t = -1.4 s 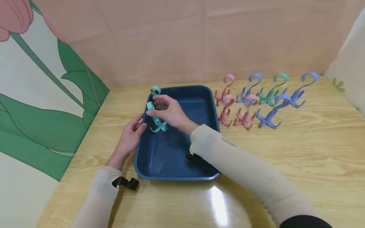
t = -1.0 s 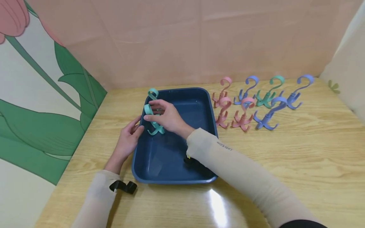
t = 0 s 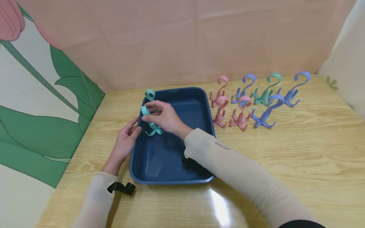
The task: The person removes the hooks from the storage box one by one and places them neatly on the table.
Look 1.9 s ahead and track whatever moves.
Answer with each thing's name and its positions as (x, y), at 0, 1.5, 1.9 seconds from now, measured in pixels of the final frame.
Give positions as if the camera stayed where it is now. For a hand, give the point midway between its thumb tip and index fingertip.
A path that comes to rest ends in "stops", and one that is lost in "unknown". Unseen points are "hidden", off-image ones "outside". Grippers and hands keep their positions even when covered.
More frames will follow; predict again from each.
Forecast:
teal plastic hook: (151, 124) (165, 114) (190, 114)
right hand: (150, 111) (165, 100) (193, 99)

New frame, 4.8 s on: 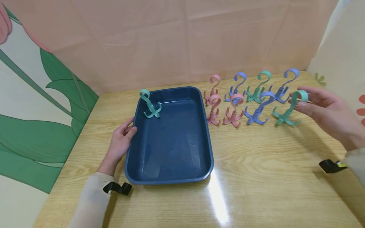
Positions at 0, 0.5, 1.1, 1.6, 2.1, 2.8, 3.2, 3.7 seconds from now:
right hand: (306, 99) (301, 95) (301, 94) (301, 94) (304, 92) (308, 76) (293, 71) (255, 76)

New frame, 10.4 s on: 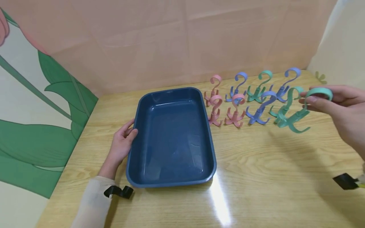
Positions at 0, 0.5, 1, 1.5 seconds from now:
teal plastic hook: (302, 113) (323, 113) (321, 109) (317, 108)
right hand: (316, 95) (339, 93) (336, 91) (332, 91)

